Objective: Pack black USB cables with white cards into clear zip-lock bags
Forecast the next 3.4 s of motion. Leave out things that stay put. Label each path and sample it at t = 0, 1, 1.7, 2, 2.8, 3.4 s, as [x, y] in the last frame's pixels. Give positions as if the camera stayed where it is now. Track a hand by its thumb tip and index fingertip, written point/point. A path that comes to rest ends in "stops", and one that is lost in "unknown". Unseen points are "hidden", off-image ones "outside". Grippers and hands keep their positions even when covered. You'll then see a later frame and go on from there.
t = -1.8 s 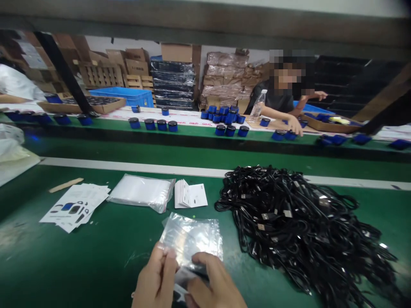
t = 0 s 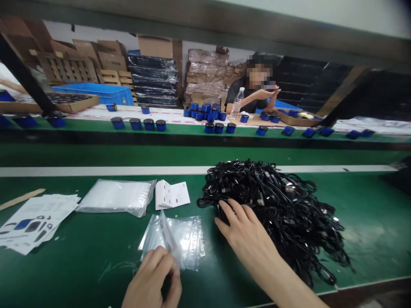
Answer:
clear zip-lock bag: hidden [181, 232] [188, 237] [189, 238] [187, 275] [180, 279]
white printed card: hidden [177, 223] [186, 226] [187, 227] [183, 256] [179, 284]
coiled black USB cable: [222, 214] [191, 255] [197, 269] [193, 261] [174, 275] [172, 277]
right hand: [226, 229]/[215, 221] [201, 260]/[194, 247] [204, 300]/[191, 249] [204, 275]/[192, 266] [199, 268]/[194, 268] [197, 265]/[200, 278]

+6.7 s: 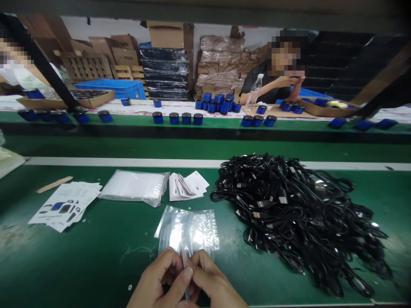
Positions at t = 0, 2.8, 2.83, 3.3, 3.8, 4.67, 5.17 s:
clear zip-lock bag: [186, 269] hidden hidden hidden [163, 242] [150, 223] [161, 234]
white printed card: hidden [192, 181] [192, 181] [197, 179] [176, 273] [168, 255] [179, 250]
folded white card: hidden hidden hidden hidden [185, 251] [181, 236] [191, 214]
right hand: outside/[167, 264] [188, 187]/[193, 178] [186, 184]/[192, 176] [193, 179]/[196, 185] [196, 276]/[193, 290] [184, 255]/[184, 251] [192, 265]/[182, 266]

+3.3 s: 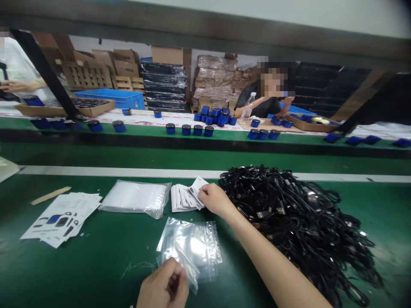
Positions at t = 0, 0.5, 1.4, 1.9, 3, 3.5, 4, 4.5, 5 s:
clear zip-lock bag: hidden [168, 256] [154, 236] [165, 247] [181, 263] [179, 255] [178, 248] [176, 241] [174, 244]
white printed card: [200, 190] [182, 289] [173, 270] [186, 264] [182, 262] [181, 253] [181, 245] [180, 237] [177, 242]
folded white card: hidden [192, 264] [188, 249] [200, 228] stops
coiled black USB cable: hidden hidden hidden hidden hidden hidden [232, 223] [208, 266] [210, 271]
right hand: [195, 190]/[198, 196] [203, 292]/[200, 306] [189, 269]/[189, 265] [198, 279]/[189, 280] [200, 274]/[195, 267] [289, 224]/[298, 232] [239, 227]/[235, 231] [225, 271]/[220, 261] [225, 279]/[215, 273]

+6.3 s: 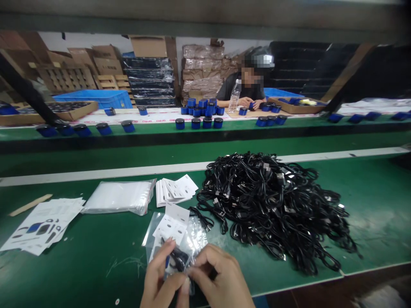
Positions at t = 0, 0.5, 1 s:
clear zip-lock bag: [173, 255] [182, 274] [181, 273]
white printed card: [171, 257] [181, 274] [185, 280]
coiled black USB cable: [176, 256] [181, 273] [171, 279]
left hand: [177, 277]/[188, 286] [185, 281]/[185, 249] [174, 250]/[178, 256]
right hand: [194, 266]/[194, 271] [193, 272]/[187, 278] [190, 255]/[196, 268]

